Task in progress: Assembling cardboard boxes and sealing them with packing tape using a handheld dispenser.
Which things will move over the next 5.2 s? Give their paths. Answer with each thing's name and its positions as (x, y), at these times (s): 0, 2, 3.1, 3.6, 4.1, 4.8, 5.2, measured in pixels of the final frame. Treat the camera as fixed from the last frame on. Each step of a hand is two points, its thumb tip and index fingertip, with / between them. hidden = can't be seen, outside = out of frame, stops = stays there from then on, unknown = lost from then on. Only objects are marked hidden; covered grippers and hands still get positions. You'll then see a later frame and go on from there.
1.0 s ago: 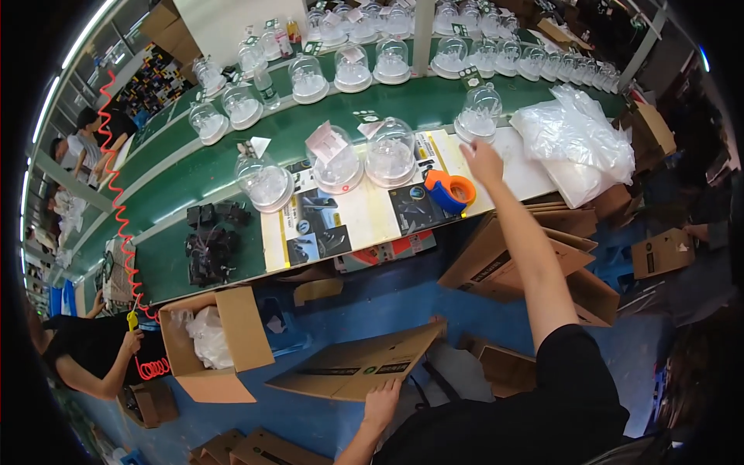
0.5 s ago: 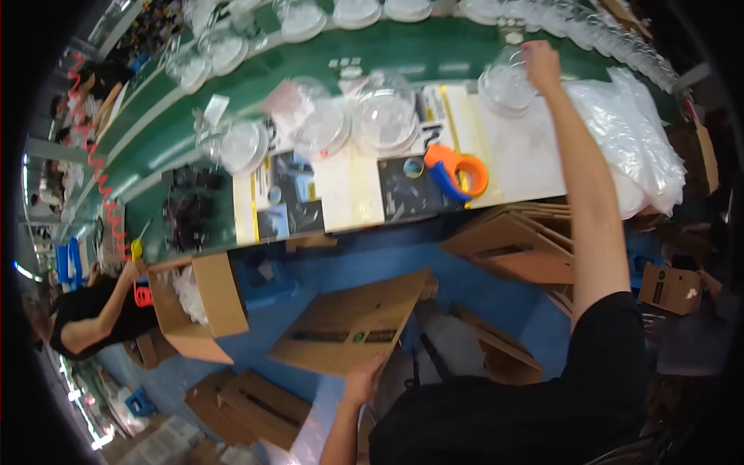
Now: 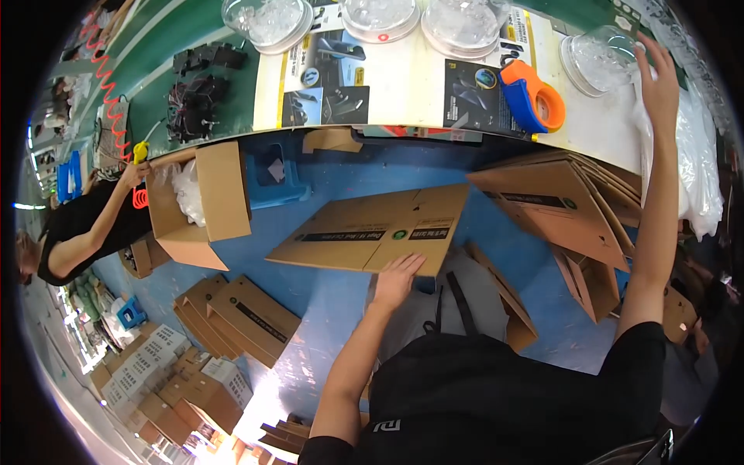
brown printed cardboard box: (372, 230) (385, 286) (358, 261) (345, 253) (354, 261) (360, 236) (375, 227)
left hand: (413, 273)/(424, 254) (279, 286)/(278, 277) (300, 262)/(280, 266) (306, 258)/(288, 256) (328, 300)/(310, 294) (306, 273)/(289, 273) (320, 270)/(305, 256)
right hand: (637, 56)/(635, 43) (484, 274)/(487, 261) (398, 293)/(406, 276) (408, 262)/(417, 252) (392, 247)/(394, 238) (369, 207)/(369, 198) (445, 191)/(455, 176)

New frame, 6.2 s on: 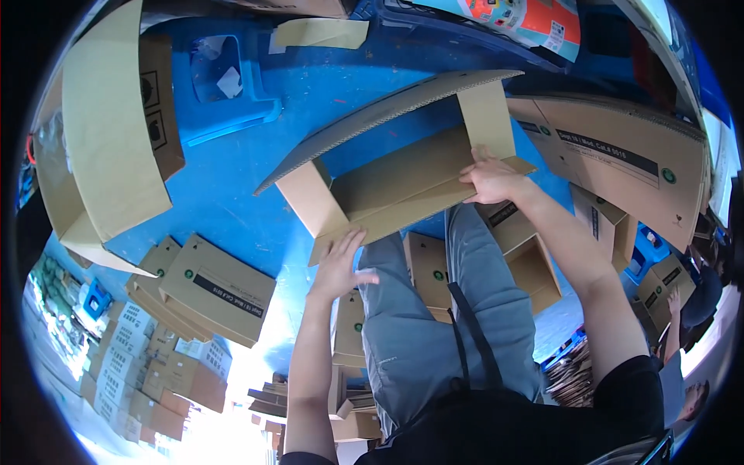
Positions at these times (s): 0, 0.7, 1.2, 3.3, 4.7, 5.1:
brown printed cardboard box: (393, 165) (393, 156) (392, 159) (403, 149) (395, 147) (395, 147)
orange and blue tape dispenser: hidden hidden hidden (492, 197) (378, 201) (375, 204)
left hand: (377, 268)/(364, 234) (331, 196)/(293, 213) (334, 199)/(292, 218) (316, 195)/(290, 192) (353, 202)/(361, 197) (355, 199)/(360, 192)
right hand: (467, 201)/(463, 179) (447, 157)/(445, 132) (363, 142)/(315, 152) (507, 241)/(506, 191) (383, 225)/(389, 194) (377, 225)/(382, 194)

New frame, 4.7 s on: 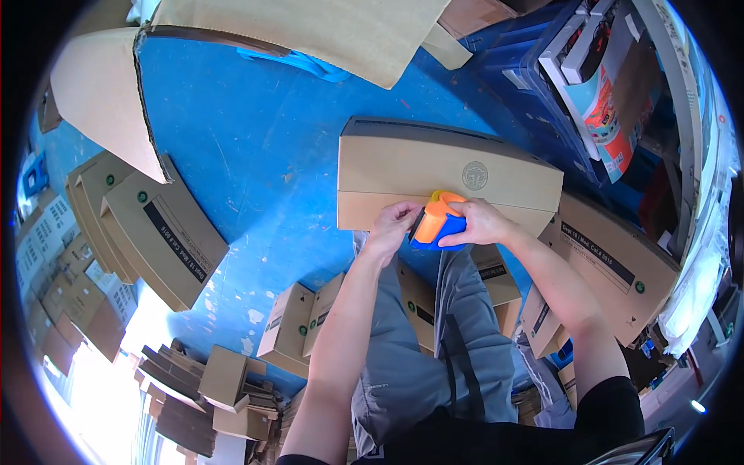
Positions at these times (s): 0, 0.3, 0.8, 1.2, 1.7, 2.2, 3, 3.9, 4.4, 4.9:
orange and blue tape dispenser: (438, 221) (438, 222) (433, 220) (435, 218) (413, 214) (397, 207) (392, 206) (435, 210) (575, 229) (572, 217)
left hand: (419, 211)/(425, 209) (419, 208)/(425, 204) (413, 203)/(420, 199) (413, 201)/(417, 196) (336, 187)/(341, 189) (321, 179)/(325, 182) (327, 176)/(332, 178) (347, 176)/(339, 170) (322, 177)/(322, 184) (315, 172)/(313, 179)
right hand: (445, 246)/(454, 219) (444, 245)/(449, 217) (439, 240)/(447, 213) (438, 239)/(442, 210) (409, 229)/(432, 210) (384, 218)/(419, 206) (384, 215)/(414, 201) (425, 221)/(451, 206) (574, 237)/(577, 218) (566, 222)/(578, 216)

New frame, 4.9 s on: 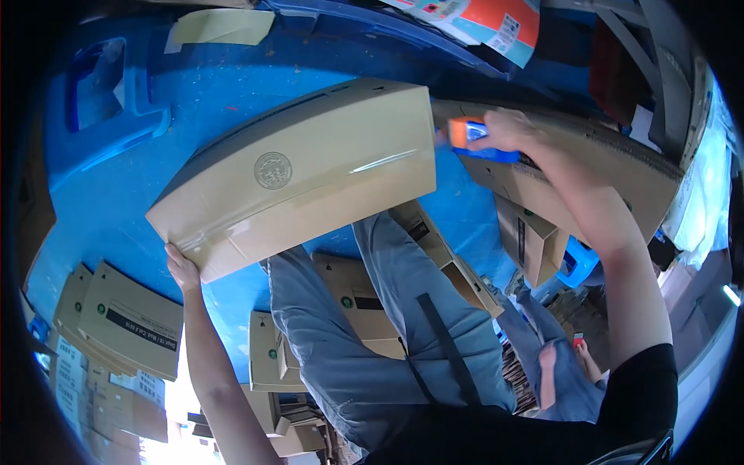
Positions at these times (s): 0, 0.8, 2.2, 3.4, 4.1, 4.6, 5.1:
brown printed cardboard box: (300, 177) (294, 180) (310, 177) (328, 181) (313, 173) (311, 173) (328, 173)
orange and blue tape dispenser: (480, 138) (453, 149) (484, 246) (417, 255) (393, 223) (413, 225) (426, 232)
left hand: (166, 244)/(178, 243) (225, 220)/(211, 199) (369, 168)/(375, 144) (367, 50)/(362, 57) (356, 83)/(341, 75) (375, 117)/(364, 92) (398, 135)/(394, 122)
right hand: (471, 150)/(491, 132) (446, 146)/(468, 149) (482, 257)/(478, 233) (418, 261)/(416, 252) (388, 208)/(398, 226) (416, 217)/(412, 236) (432, 225)/(420, 239)

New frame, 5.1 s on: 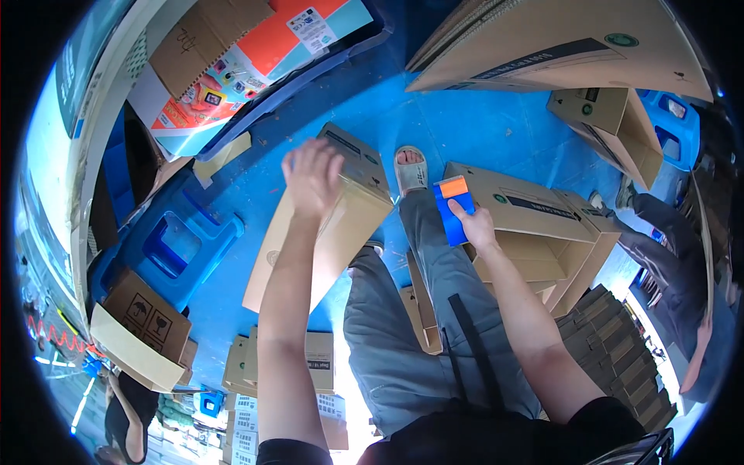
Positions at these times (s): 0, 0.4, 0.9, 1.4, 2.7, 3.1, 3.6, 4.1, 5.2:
brown printed cardboard box: (323, 219) (315, 225) (320, 222) (300, 234) (304, 327) (304, 327) (304, 327) (304, 327) (318, 293)
orange and blue tape dispenser: (455, 208) (461, 208) (452, 249) (430, 281) (387, 348) (386, 332) (401, 310) (322, 299) (315, 310)
left hand: (344, 162)/(335, 156) (395, 204)/(392, 187) (389, 164)/(387, 144) (361, 144)/(359, 131) (274, 305)/(275, 307) (276, 289)/(279, 291) (293, 281)/(295, 279) (301, 297)/(282, 277) (302, 304)/(289, 286)
right hand: (450, 202)/(457, 214) (456, 203)/(459, 214) (450, 262)/(456, 239) (437, 300)/(445, 267) (390, 345)/(402, 328) (384, 329)/(407, 319) (399, 300)/(421, 294) (326, 293)/(337, 281) (350, 309)/(364, 303)

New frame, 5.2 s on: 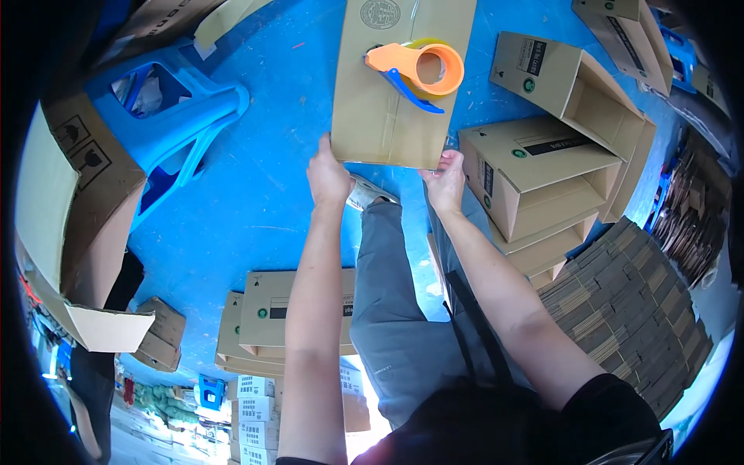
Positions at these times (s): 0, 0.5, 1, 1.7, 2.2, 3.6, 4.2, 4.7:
brown printed cardboard box: (400, 79) (402, 70) (393, 38) (461, 46) (477, 29) (646, 34) stops
orange and blue tape dispenser: (416, 72) (416, 72) (416, 72) (544, 102) (574, 168) (632, 202) hidden hidden
left hand: (343, 163)/(325, 125) (325, 142)/(326, 142) (302, 152)/(314, 153) (417, 155)/(402, 155) (423, 113)/(409, 93) unknown
right hand: (417, 169)/(440, 153) (438, 145)/(426, 140) (443, 142)/(463, 123) (531, 127)/(532, 117) (559, 192)/(557, 184) (613, 215)/(607, 210) (711, 140)/(704, 134) unknown

